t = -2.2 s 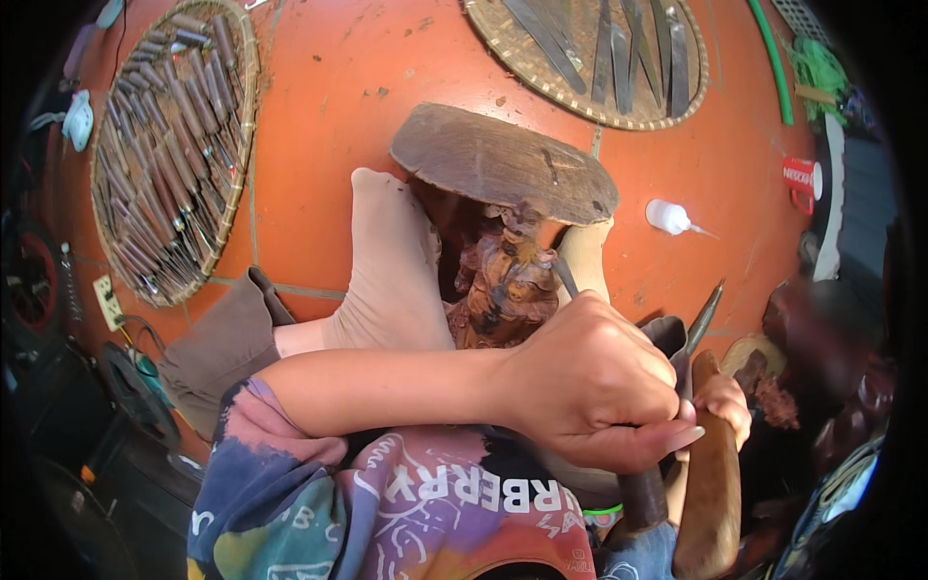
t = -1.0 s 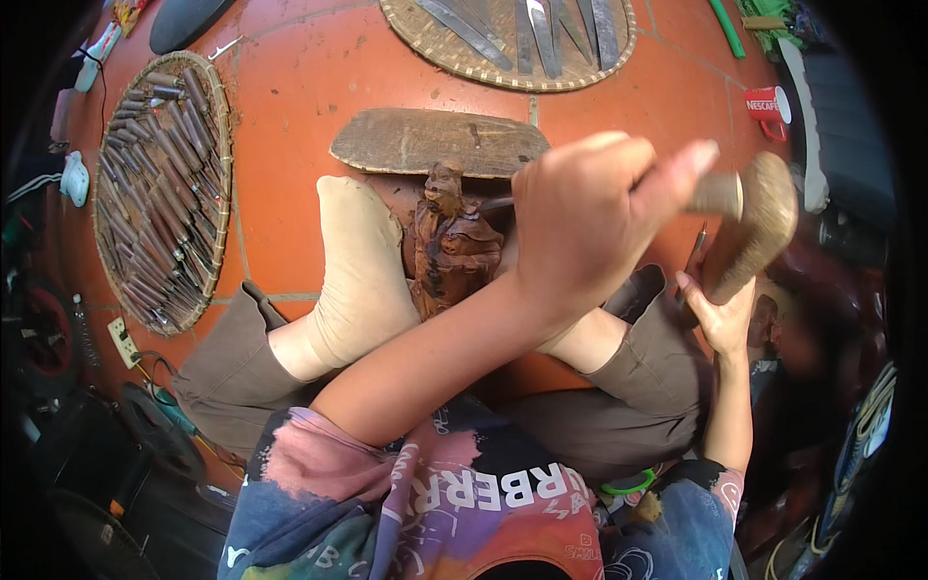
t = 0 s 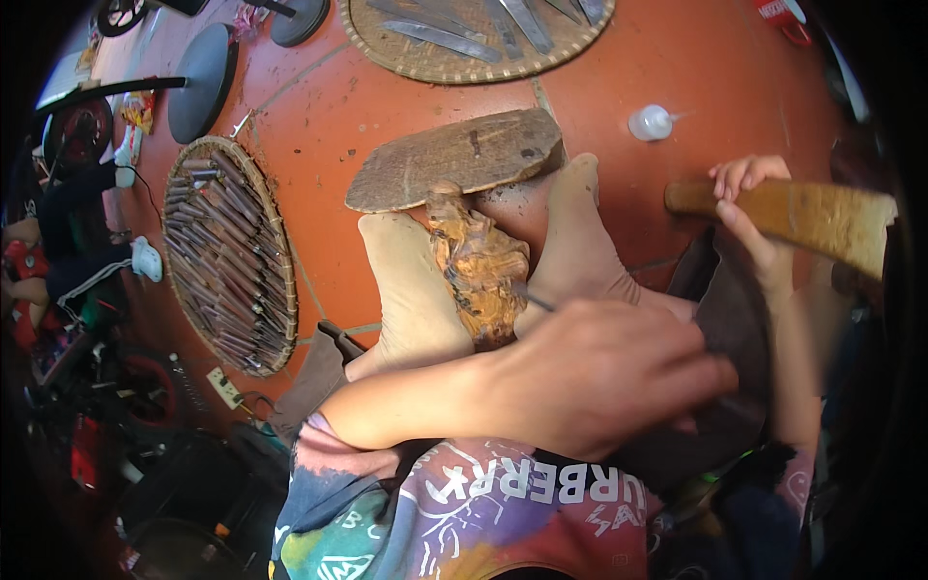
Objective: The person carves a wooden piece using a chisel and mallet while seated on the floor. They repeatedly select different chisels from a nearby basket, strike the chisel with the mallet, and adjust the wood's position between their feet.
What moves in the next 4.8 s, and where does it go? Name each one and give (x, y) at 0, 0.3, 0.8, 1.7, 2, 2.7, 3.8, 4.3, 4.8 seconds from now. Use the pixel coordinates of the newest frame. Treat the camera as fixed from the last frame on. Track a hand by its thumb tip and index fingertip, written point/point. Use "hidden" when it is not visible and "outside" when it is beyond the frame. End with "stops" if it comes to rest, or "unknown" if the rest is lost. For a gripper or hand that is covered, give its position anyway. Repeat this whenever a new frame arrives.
long wooden mallet: (783, 212) (784, 213) (781, 210) (859, 282) (856, 223) (807, 213) (751, 202) (737, 209) (487, 49)
wood-handled chisel: (624, 352) (633, 348) (618, 333) (644, 263) (650, 217) (714, 343) (413, 138) (472, 156) (466, 145)
left hand: (675, 418)/(701, 360) (658, 454)/(694, 376) (658, 449)/(644, 349) (729, 323)/(667, 266) (734, 220)/(669, 205) (760, 372)/(748, 310) (459, 182)/(446, 147) (479, 176)/(469, 144) (483, 181)/(466, 152)
right hand: (719, 211)/(744, 184) (721, 213)/(745, 185) (728, 204)/(752, 183) (766, 258)/(778, 222) (773, 236)/(787, 192) (743, 217)/(763, 192) (716, 200)/(741, 167) (711, 194)/(734, 159) (566, 274)/(559, 276)

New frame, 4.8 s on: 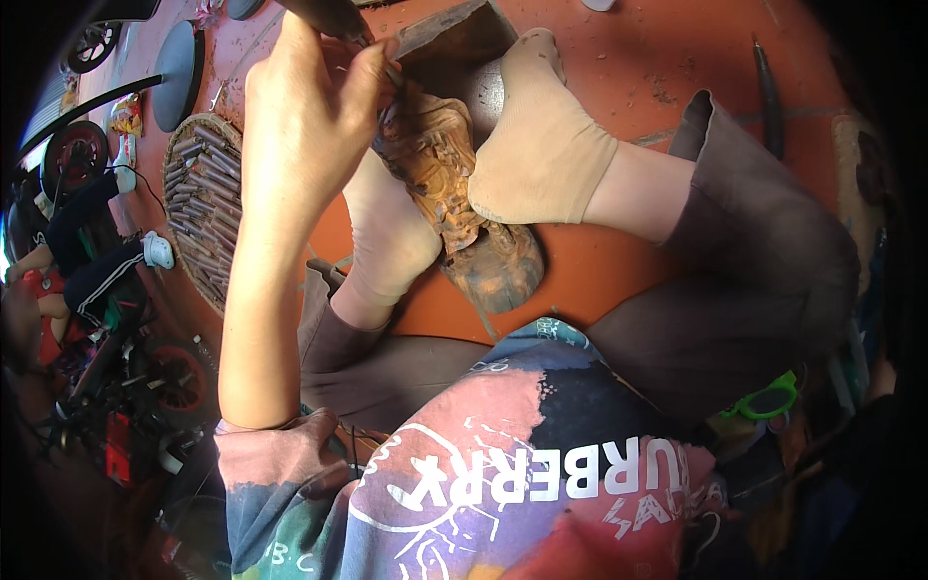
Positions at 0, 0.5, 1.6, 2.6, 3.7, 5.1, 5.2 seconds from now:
long wooden mallet: outside (123, 44) (776, 100) (759, 69) (759, 63) (829, 87) (835, 85)
wood-handled chisel: (345, 22) (297, 80) (440, 301) hidden hidden hidden hidden
slim dark-handled chisel: hidden hidden hidden hidden hidden outside (610, 97)
left hand: (372, 49)/(351, 30) (375, 73)/(348, 78) (450, 323)/(438, 264) (228, 243)/(226, 253) (260, 305)/(259, 306) (441, 28)/outside (701, 93)/(663, 39)
right hand: (537, 159)/(529, 162) (515, 182)/(493, 168) (679, 112)/(703, 69) (698, 86)/(706, 56) (693, 81)/(700, 53) (724, 68)/(750, 46) (732, 77)/(753, 50)

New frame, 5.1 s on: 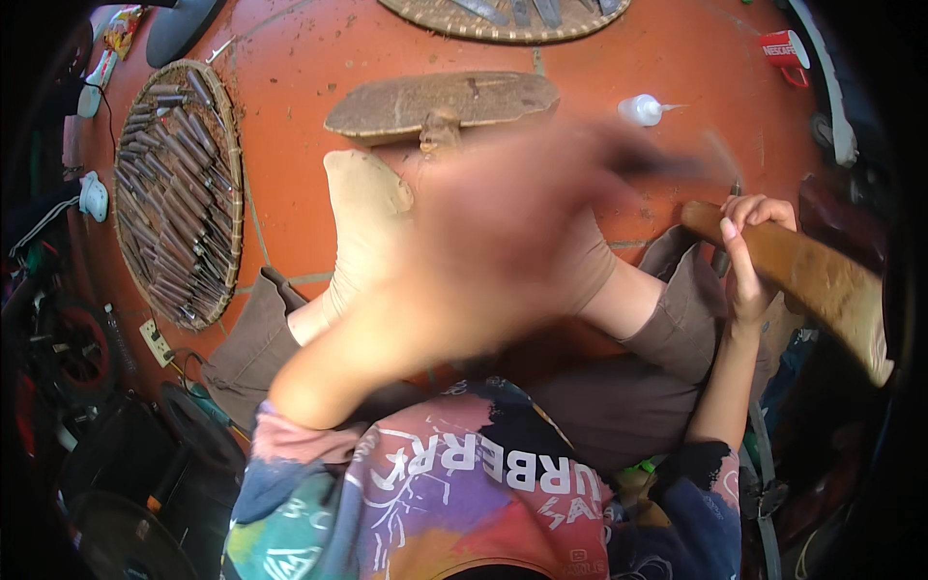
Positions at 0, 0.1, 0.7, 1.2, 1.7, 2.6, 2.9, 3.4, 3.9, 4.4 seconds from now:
long wooden mallet: (790, 261) (796, 259) (764, 190) (759, 188) (768, 198) (782, 193) (783, 193) (778, 175) (785, 219) (786, 281)
slim dark-handled chisel: (631, 152) (654, 254) (643, 102) (604, 113) (500, 143) (617, 108) (615, 115) (620, 128) (621, 170) (628, 194)
left hand: (594, 166)/(577, 113) (713, 277)/(710, 236) (680, 95)/(689, 70) (685, 89)/(698, 69) (671, 88)/(704, 66) (665, 78)/(679, 53) (687, 97)/(702, 67) (676, 120)/(712, 92) (700, 184)/(692, 174) (672, 220)/(680, 200)
right hand: (715, 224)/(743, 215) (717, 230)/(742, 214) (714, 195)/(730, 174) (704, 201)/(719, 180) (737, 184)/(745, 157) (741, 196)/(752, 172) (738, 199)/(751, 177) (728, 205)/(742, 191) (717, 214)/(730, 205) (709, 225)/(724, 207)

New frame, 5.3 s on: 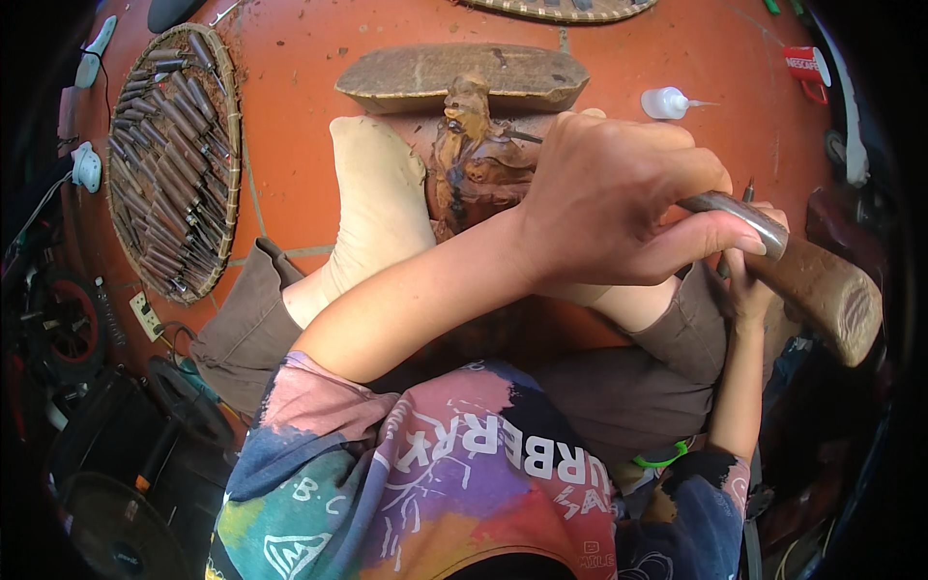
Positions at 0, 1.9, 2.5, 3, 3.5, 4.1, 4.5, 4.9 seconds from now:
long wooden mallet: (800, 278) (762, 326) (749, 331) (701, 327) (698, 315) (714, 310) (710, 290) (728, 314)
slim dark-handled chisel: (667, 191) (645, 266) (633, 267) (579, 284) (562, 273) (594, 246) (615, 230) (597, 279)
left hand: (728, 239)/(699, 202) (669, 324)/(657, 275) (656, 322)/(640, 273) (600, 337)/(579, 290) (588, 330)/(566, 281) (625, 288)/(610, 247) (641, 286)/(643, 242) (643, 362)/(671, 324)
right hand: (716, 231)/(737, 210) (722, 237)/(749, 240) (721, 231)/(740, 239) (709, 237)/(731, 258) (699, 238)/(726, 261) (711, 221)/(737, 238) (711, 212)/(734, 221) (700, 228)/(729, 235)

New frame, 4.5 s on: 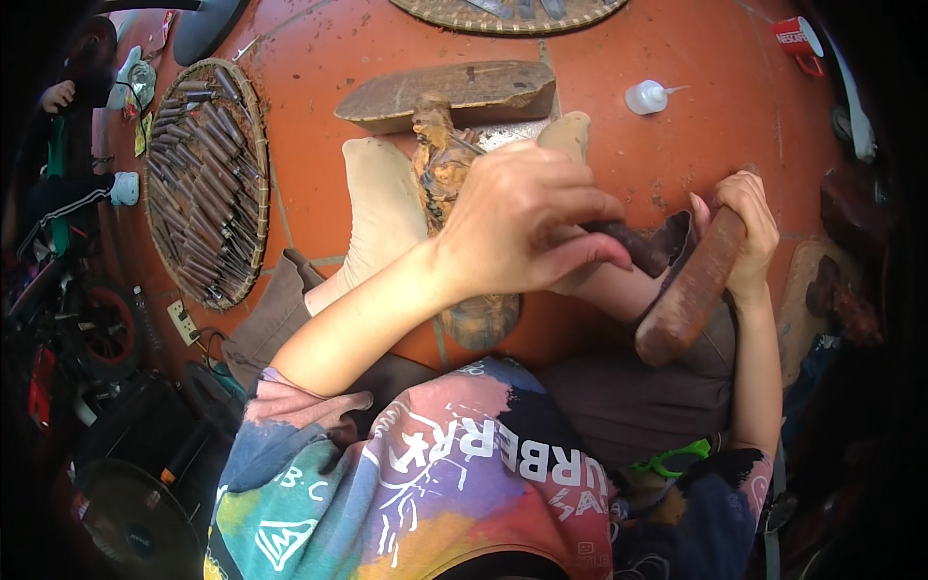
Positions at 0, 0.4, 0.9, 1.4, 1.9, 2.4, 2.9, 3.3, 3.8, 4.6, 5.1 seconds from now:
long wooden mallet: (703, 275) (722, 299) (724, 285) (752, 238) (765, 223) (753, 249) (734, 274) (736, 275) (729, 283) (734, 258) (736, 255)
slim dark-handled chisel: (580, 217) (565, 263) (238, 192) hidden hidden hidden hidden hidden hidden hidden hidden
wood-handled gouge chisel: hidden hidden hidden hidden (233, 236) (210, 232) (369, 257) (377, 252) (360, 234) (268, 314) (519, 291)
left hand: (613, 269)/(608, 226) (617, 343)/(643, 303) (259, 179)/(264, 172) (193, 185)/(189, 193) (242, 230)/(238, 234) (209, 209)/(230, 210) (418, 239)/(385, 225) (416, 222)/(389, 217) (414, 195)/(389, 194) (346, 305)/(342, 260) (573, 401)/(549, 341)
right hand: (698, 196)/(719, 201) (688, 214)/(715, 216) (585, 209)/(592, 185) (696, 217)/(712, 201) (704, 198)/(717, 181) (681, 221)/(712, 201) (656, 246)/(687, 222) (657, 246)/(686, 221) (650, 254)/(682, 225) (662, 244)/(693, 218) (664, 242)/(689, 220)

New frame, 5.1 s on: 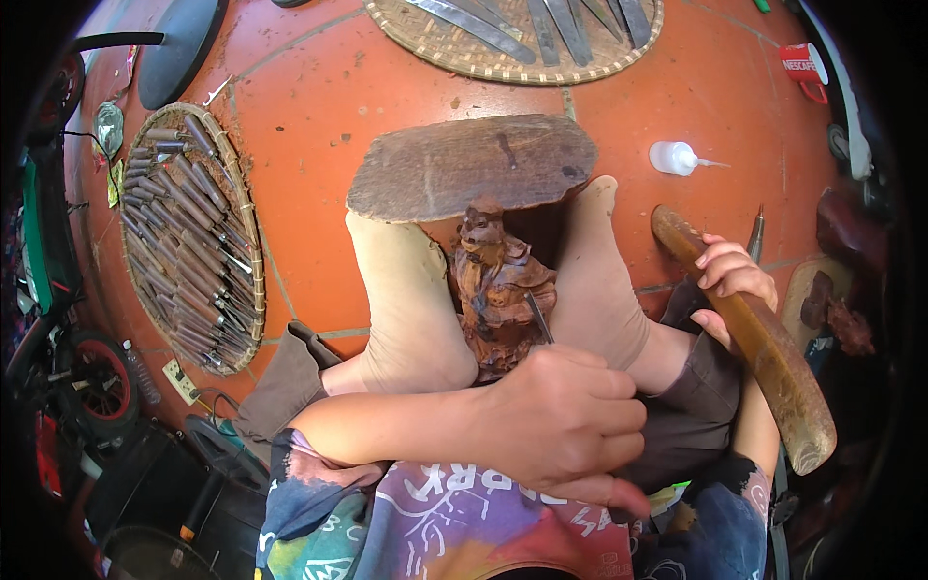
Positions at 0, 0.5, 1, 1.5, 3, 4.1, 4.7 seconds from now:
long wooden mallet: (754, 331) (750, 334) (748, 340) (741, 347) (645, 464) (606, 489) (638, 474)
wood-handled gouge chisel: (573, 399) (549, 405) (547, 413) (520, 436) (474, 368) (486, 372) (523, 406)
left hand: (623, 490)/(603, 447) (603, 451)/(554, 424) (591, 436)/(538, 411) (565, 467)/(531, 435) (461, 424)/(465, 408) (496, 432)/(478, 403) (551, 445)/(512, 425)
right hand: (690, 317)/(715, 297) (688, 320)/(717, 296) (682, 326)/(711, 300) (678, 326)/(707, 303) (662, 438)/(672, 411) (629, 452)/(576, 488) (670, 423)/(663, 462)

